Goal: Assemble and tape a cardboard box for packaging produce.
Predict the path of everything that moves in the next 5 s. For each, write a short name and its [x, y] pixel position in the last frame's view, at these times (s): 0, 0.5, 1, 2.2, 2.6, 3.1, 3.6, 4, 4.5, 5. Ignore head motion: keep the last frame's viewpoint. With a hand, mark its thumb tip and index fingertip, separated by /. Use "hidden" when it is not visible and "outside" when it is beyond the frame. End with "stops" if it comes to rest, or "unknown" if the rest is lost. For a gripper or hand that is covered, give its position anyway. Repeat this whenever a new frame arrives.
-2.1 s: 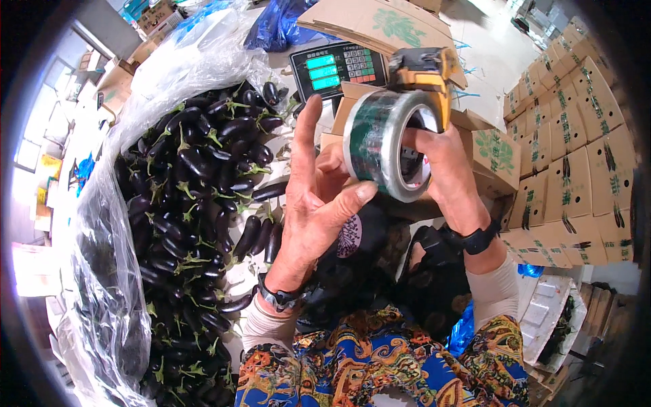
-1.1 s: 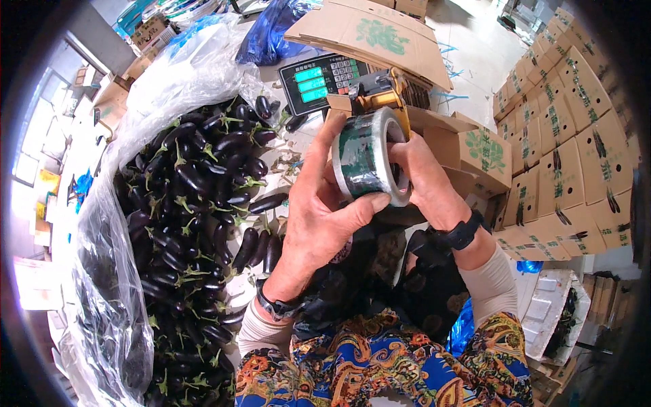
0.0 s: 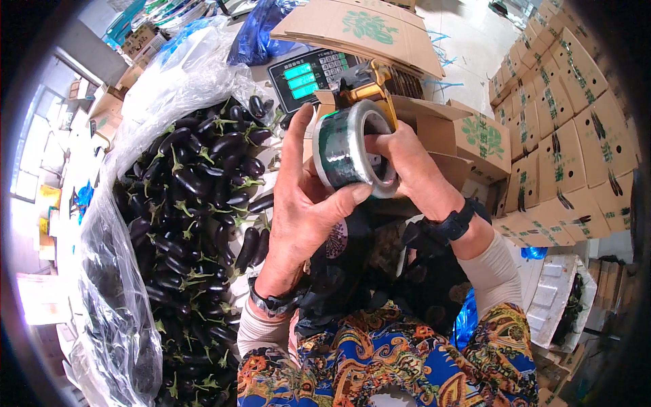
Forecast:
yellow tape dispenser with tape roll: [359, 130] [356, 133] [354, 134] [386, 110] [379, 115] [383, 113] [381, 113] stops
left hand: [371, 189]/[312, 113] [364, 199]/[309, 118] [365, 197]/[310, 121] [329, 185]/[324, 186] [321, 186]/[320, 183] [326, 190]/[324, 190] [301, 186]/[297, 187] [327, 188]/[325, 184] stops
right hand: [357, 142]/[351, 130] [355, 145]/[350, 132] [353, 147]/[349, 133] [370, 124]/[392, 97] [366, 129]/[381, 104] [369, 127]/[390, 99] [371, 129]/[389, 100] [372, 124]/[387, 101] [368, 127]/[385, 101] [368, 129]/[387, 101]

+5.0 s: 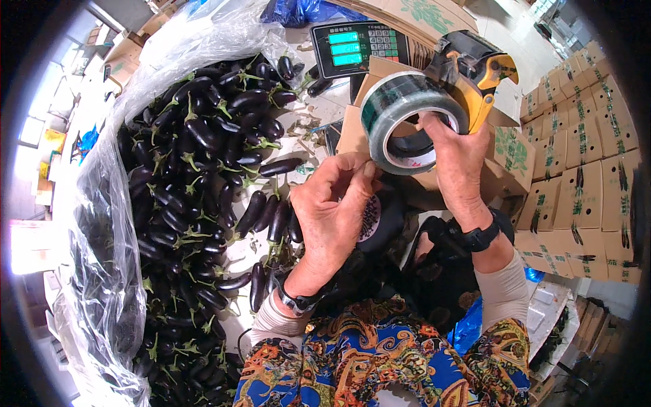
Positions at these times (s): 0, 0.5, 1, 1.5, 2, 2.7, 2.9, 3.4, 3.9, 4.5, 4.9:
yellow tape dispenser with tape roll: [437, 100] [436, 99] [437, 99] [443, 96] [443, 96] [437, 97] [445, 92] [443, 95] [426, 103] [453, 109] [466, 130]
left hand: [369, 167]/[367, 164] [367, 165]/[365, 167] [338, 158]/[332, 152] [385, 155]/[376, 141] [380, 149]/[377, 148] [380, 154]/[375, 163] [374, 159]/[373, 171] [386, 152]/[380, 155] [364, 180]/[345, 195] [326, 193]/[323, 194] [292, 174]/[293, 181]
right hand: [421, 113]/[444, 90] [421, 111]/[444, 87] [425, 108]/[441, 88] [429, 103]/[435, 90] [430, 103]/[447, 87] [428, 100]/[434, 93] [436, 96]/[437, 91] [427, 103]/[443, 88] [415, 110]/[431, 86] [434, 125]/[463, 97] [442, 151]/[457, 132]

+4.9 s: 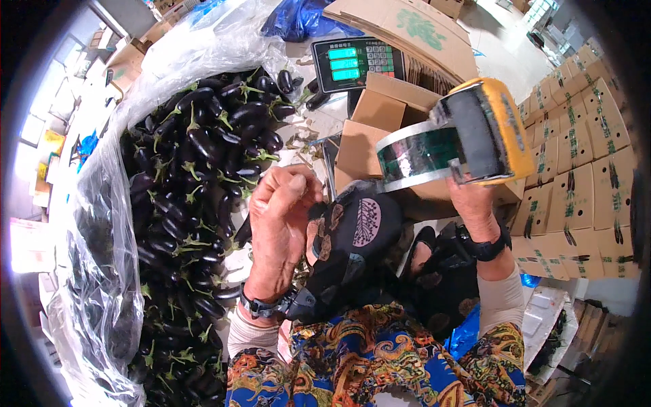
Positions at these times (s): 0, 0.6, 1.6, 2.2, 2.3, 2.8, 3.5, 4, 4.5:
yellow tape dispenser with tape roll: [458, 140] [478, 153] [533, 135] [458, 125] [459, 126] [470, 130] [493, 147] [493, 143] [518, 147]
brown cardboard box: [409, 140] [409, 140] [416, 150] [411, 152] [411, 153] [414, 159] [415, 164] [414, 156] [419, 161]
left hand: [297, 180]/[298, 187] [398, 198]/[397, 174] [389, 115]/[387, 104] [361, 94]/[372, 95] [349, 86]/[374, 97] [373, 109]/[375, 102] [372, 118]/[370, 103] [371, 101]/[376, 102] [377, 119]/[372, 99]
right hand: [435, 160]/[449, 142] [452, 171]/[489, 150] [526, 146]/[532, 129] [456, 132]/[458, 120] [457, 133]/[457, 123] [469, 137]/[472, 119] [490, 153]/[493, 140] [490, 147]/[491, 136] [512, 151]/[513, 141]

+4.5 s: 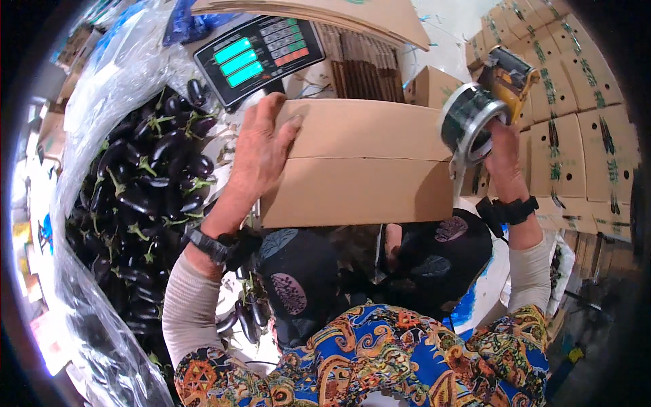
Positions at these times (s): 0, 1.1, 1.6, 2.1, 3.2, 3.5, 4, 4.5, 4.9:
yellow tape dispenser with tape roll: [486, 108] [380, 96] [378, 101] [379, 101] [369, 122] [370, 119] [352, 116] [369, 117] [410, 116]
brown cardboard box: [360, 161] [352, 158] [348, 161] [341, 161] stops
left hand: [293, 123]/[281, 98] [284, 114]/[283, 98] [273, 112]/[268, 95] [292, 152]/[295, 136] [293, 170]/[295, 172] [286, 154]/[295, 152] [284, 154]/[293, 143] [289, 150]/[297, 152] [277, 147]/[287, 148]
right hand: [480, 114]/[479, 99] [369, 109]/[379, 86] [370, 135]/[377, 100] [371, 129]/[380, 97] [365, 165]/[366, 131] [360, 170]/[366, 128] [371, 164]/[372, 86] [396, 170]/[386, 90] [428, 164]/[429, 93]

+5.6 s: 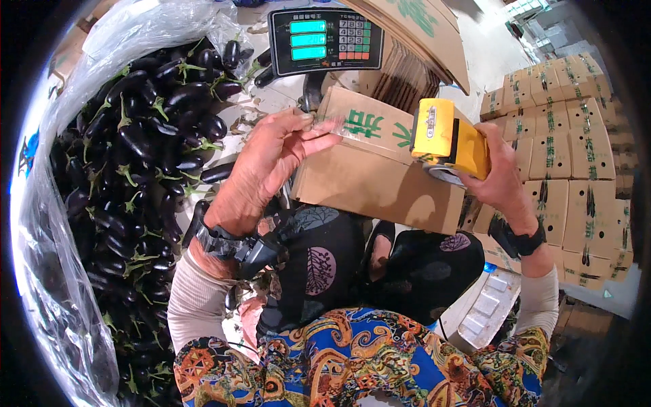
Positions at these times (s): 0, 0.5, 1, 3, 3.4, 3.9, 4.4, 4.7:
yellow tape dispenser with tape roll: [450, 142] [437, 137] [443, 139] [488, 168] [497, 176] [500, 185] [471, 141] [457, 138]
left hand: [303, 116]/[305, 121] [283, 110]/[292, 116] [308, 82]/[317, 85] [389, 128]/[390, 122] [406, 144]/[405, 138] [416, 143]/[410, 142] [396, 111]/[399, 114] [381, 98]/[387, 108]
right hand: [456, 168]/[473, 127] [443, 164]/[463, 127] [445, 166]/[467, 129] [495, 190]/[512, 160] [498, 196]/[515, 172] [493, 200]/[510, 182] [468, 168]/[487, 140] [458, 165]/[477, 136]

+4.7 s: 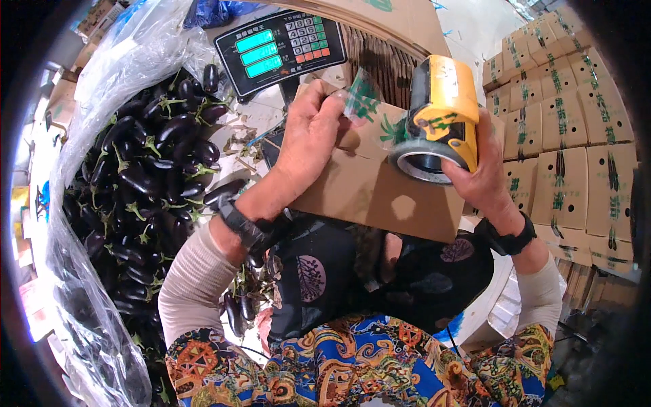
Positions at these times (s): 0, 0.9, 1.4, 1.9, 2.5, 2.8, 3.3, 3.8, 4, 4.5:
yellow tape dispenser with tape roll: [439, 122] [370, 130] [342, 131] [348, 129] [366, 129] [366, 128] [363, 128] [368, 126] [379, 125] [373, 124]
brown cardboard box: [376, 163] [376, 163] [376, 163] [376, 163] [357, 164] [342, 165] [312, 167] stops
left hand: [340, 97]/[351, 106] [223, 126]/[223, 138] [240, 139]/[239, 147] [286, 149]/[286, 156] [311, 154]/[311, 153] [306, 147]/[310, 156] [294, 150]/[304, 149] [269, 182]/[275, 174] [252, 162]/[261, 156] [278, 131]/[294, 139]
right hand: [447, 154]/[463, 115] [397, 163]/[407, 111] [376, 163]/[377, 108] [375, 158]/[374, 103] [386, 159]/[384, 99] [387, 156]/[386, 99] [382, 155]/[383, 101] [390, 152]/[389, 98] stops

